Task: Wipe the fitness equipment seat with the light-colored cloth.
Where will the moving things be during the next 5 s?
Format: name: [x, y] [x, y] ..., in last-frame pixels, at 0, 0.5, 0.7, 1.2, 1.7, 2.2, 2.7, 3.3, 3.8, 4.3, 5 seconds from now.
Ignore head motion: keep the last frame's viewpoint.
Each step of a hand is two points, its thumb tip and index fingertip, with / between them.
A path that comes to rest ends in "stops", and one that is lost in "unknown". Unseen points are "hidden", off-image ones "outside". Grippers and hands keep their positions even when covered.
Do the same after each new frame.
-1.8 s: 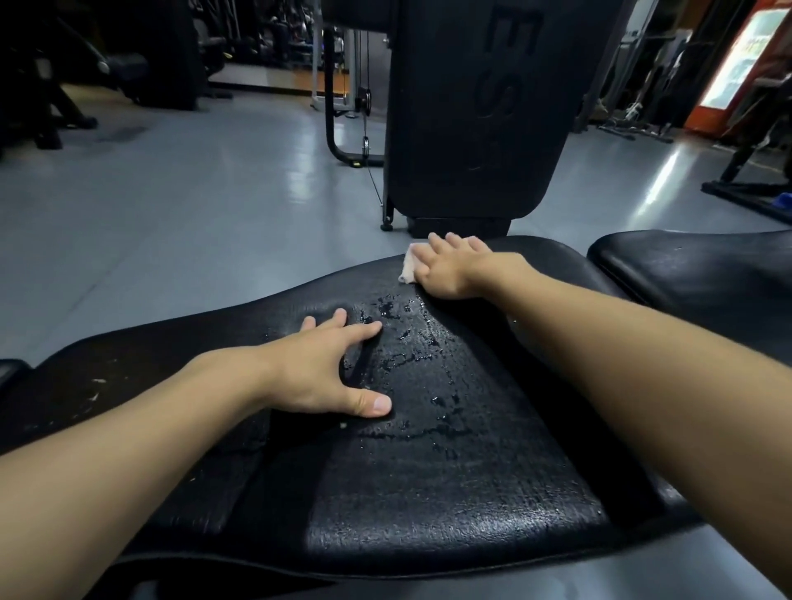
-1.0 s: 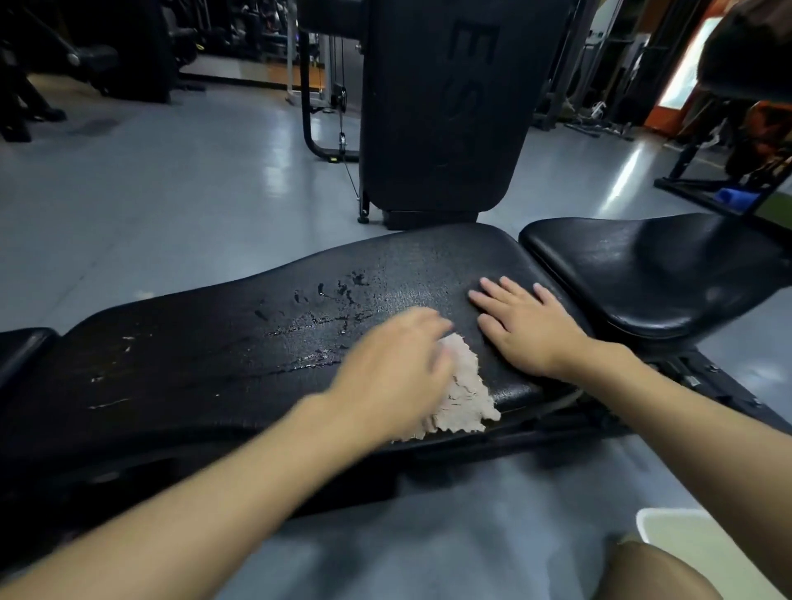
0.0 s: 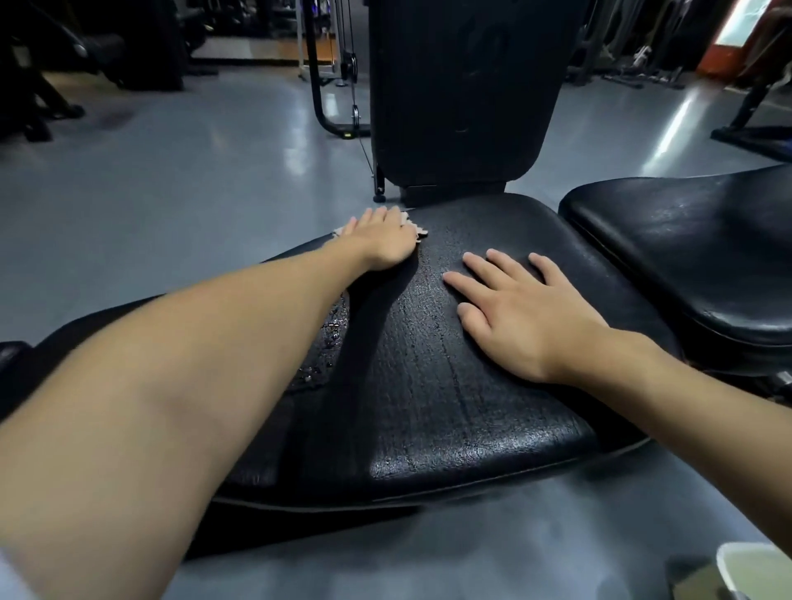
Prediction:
light-colored cleaning cloth: [396, 226] [395, 385] [390, 425] [365, 294] [354, 260] [336, 436] [334, 339] [312, 262] [273, 427] [300, 299] [236, 414]
left hand: [405, 227]/[392, 210] [422, 392]/[414, 327] [423, 443]/[418, 358] [371, 301]/[364, 262] [364, 265]/[354, 237] [353, 458]/[358, 372] [339, 346]/[333, 303] [325, 262]/[323, 240] [282, 448]/[296, 376] [297, 303]/[290, 271] [230, 430]/[247, 363]
right hand: [463, 296]/[447, 262] [461, 299]/[445, 268] [448, 294]/[437, 258] [417, 298]/[404, 268] [418, 296]/[403, 266] [409, 294]/[404, 270] [372, 305]/[361, 275] [362, 308]/[360, 283] [304, 365]/[312, 331] [299, 372]/[313, 325] [281, 381]/[306, 351]

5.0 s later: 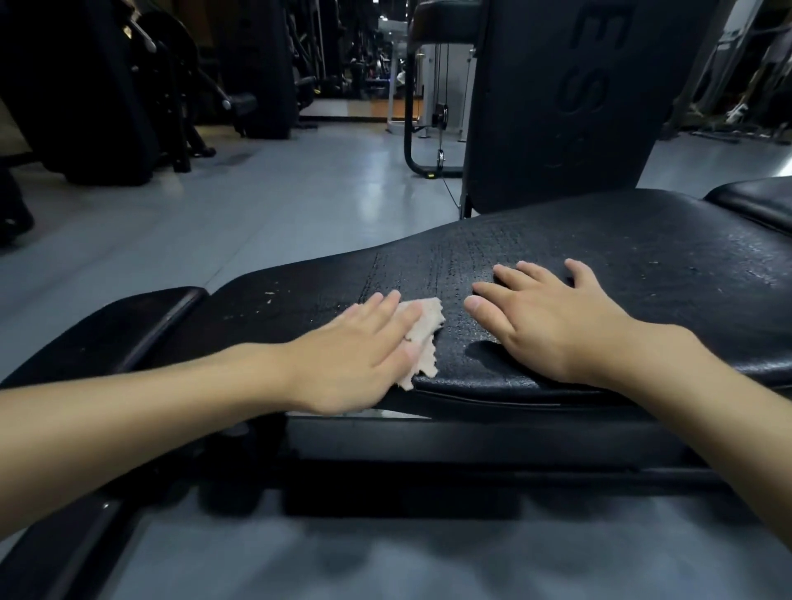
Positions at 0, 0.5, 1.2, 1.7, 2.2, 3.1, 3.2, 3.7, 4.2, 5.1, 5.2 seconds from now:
light-colored cleaning cloth: [411, 335] [403, 310] [378, 304] [361, 342] [361, 261] [330, 299] [331, 275] [290, 334] [291, 329] [222, 371] [225, 368]
left hand: [413, 342]/[419, 297] [407, 322]/[413, 285] [377, 316]/[388, 280] [361, 348]/[384, 304] [368, 261]/[371, 245] [329, 302]/[346, 272] [330, 277]/[340, 254] [293, 346]/[312, 302] [282, 330]/[293, 297] [212, 400]/[235, 339] [218, 395]/[239, 337]
right hand: [471, 297]/[469, 294] [429, 318]/[433, 273] [422, 319]/[425, 287] [399, 326]/[394, 295] [396, 323]/[392, 296] [350, 333]/[352, 298] [350, 332]/[350, 298] [350, 332]/[350, 301] [319, 337]/[322, 306] [279, 343]/[279, 306] [275, 352]/[275, 318]

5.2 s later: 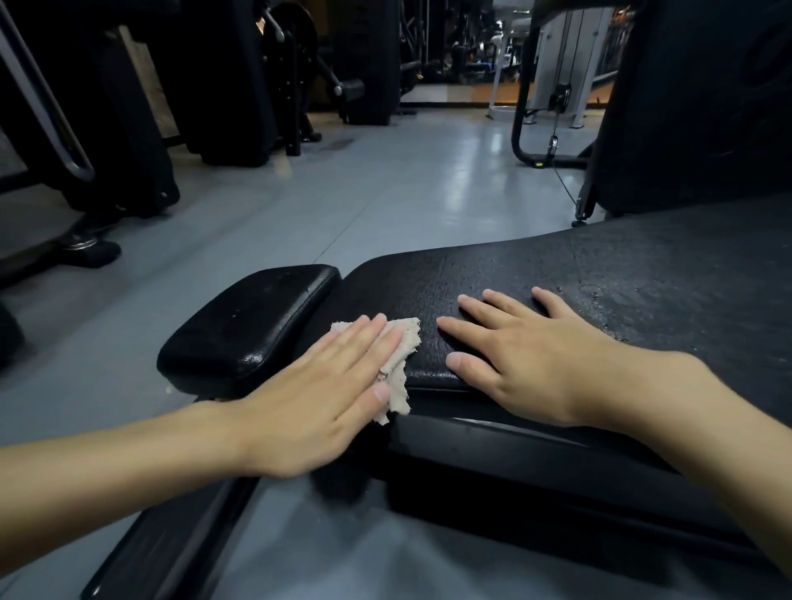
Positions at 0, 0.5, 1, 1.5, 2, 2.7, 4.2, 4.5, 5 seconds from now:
light-colored cleaning cloth: [386, 359] [406, 258] [335, 356] [403, 261] [362, 278] [584, 242] [749, 233] [600, 249] [432, 277]
left hand: [383, 389]/[398, 326] [407, 261]/[411, 249] [335, 379]/[350, 328] [408, 263]/[411, 252] [357, 278]/[342, 259] [552, 268]/[541, 260] [656, 317]/[647, 276] [504, 316]/[507, 283] [353, 335]/[368, 301]
right hand: [447, 351]/[434, 310] [450, 348]/[430, 306] [447, 348]/[433, 308] [449, 347]/[430, 311] [357, 263]/[359, 258] [581, 233]/[567, 221] [736, 227]/[742, 210] [588, 243]/[596, 231] [422, 275]/[434, 252]

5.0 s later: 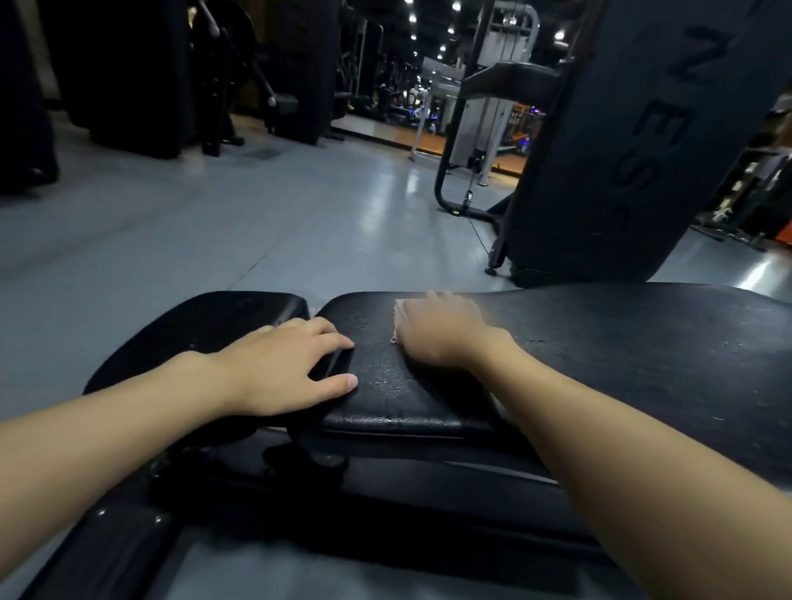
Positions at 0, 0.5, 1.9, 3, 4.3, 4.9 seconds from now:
light-colored cleaning cloth: [411, 320] [311, 340] [772, 348] [777, 382] [316, 385] [496, 386]
left hand: [366, 382]/[359, 343] [310, 406]/[281, 365] [722, 430]/[702, 383] [600, 410]/[590, 369] [258, 343]/[310, 326] [436, 363]/[442, 351]
right hand: [405, 319]/[410, 296] [304, 340]/[297, 323] [760, 341]/[738, 319] [773, 378]/[769, 348] [308, 385]/[304, 346] [494, 388]/[473, 351]

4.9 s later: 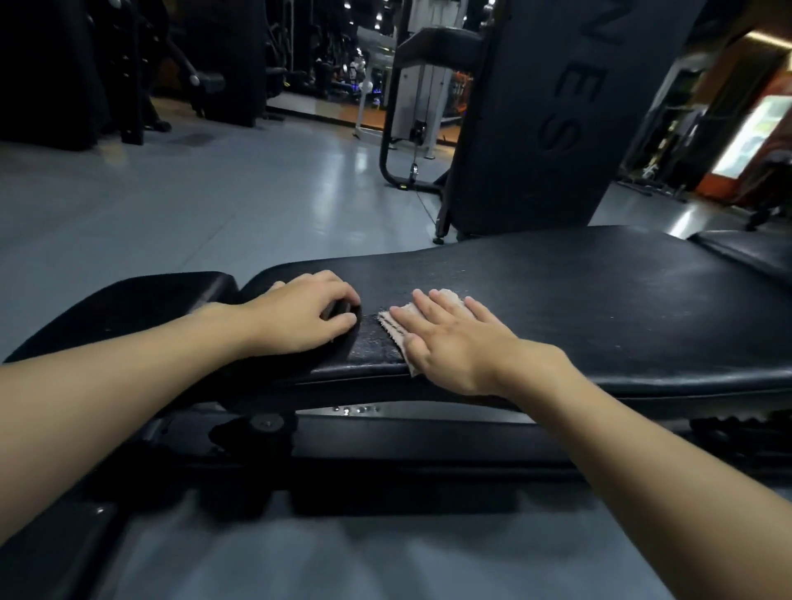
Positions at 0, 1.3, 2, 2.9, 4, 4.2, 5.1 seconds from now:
light-colored cleaning cloth: [411, 329] [567, 350] [424, 357] [367, 374] [395, 373] [423, 371] [529, 376]
left hand: [355, 316]/[363, 305] [485, 329]/[512, 314] [437, 346]/[450, 307] [363, 389]/[384, 329] [385, 390]/[412, 326] [415, 390]/[443, 324] [513, 300]/[525, 299]
right hand: [406, 329]/[390, 301] [547, 361]/[540, 341] [479, 334]/[473, 339] [495, 342]/[488, 323] [572, 334]/[563, 347] [609, 334]/[595, 340] [530, 380]/[544, 341]

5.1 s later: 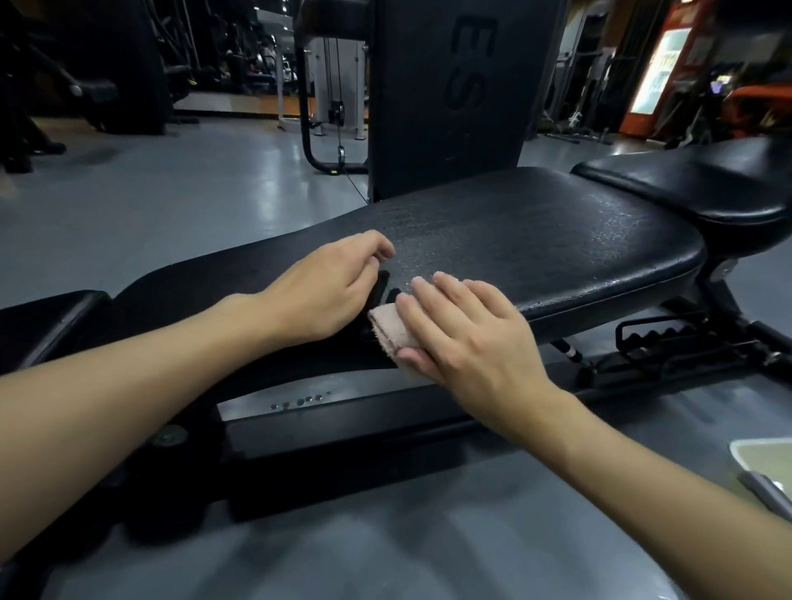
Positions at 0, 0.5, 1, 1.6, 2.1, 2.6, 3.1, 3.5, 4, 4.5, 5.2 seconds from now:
light-colored cleaning cloth: [402, 330] [423, 320] [607, 272] [594, 273] [642, 264] [678, 244] [639, 211] [616, 208] [573, 185] [553, 178] [485, 177]
left hand: [373, 256]/[391, 254] [394, 267]/[416, 267] [407, 275]/[424, 279] [519, 245]/[541, 254] [566, 244]/[571, 220] [560, 252]/[549, 190] [563, 250]/[540, 203] [545, 218]/[521, 163] [512, 213]/[501, 164] [481, 215]/[454, 173] [453, 202]/[414, 187]
right hand: [401, 334]/[414, 292] [416, 321]/[433, 288] [642, 268]/[631, 242] [591, 277]/[651, 269] [642, 263]/[750, 269] [655, 234]/[694, 256] [610, 196]/[633, 225] [591, 198]/[608, 219] [568, 175]/[577, 193] [515, 172]/[552, 188] [463, 166]/[468, 195]

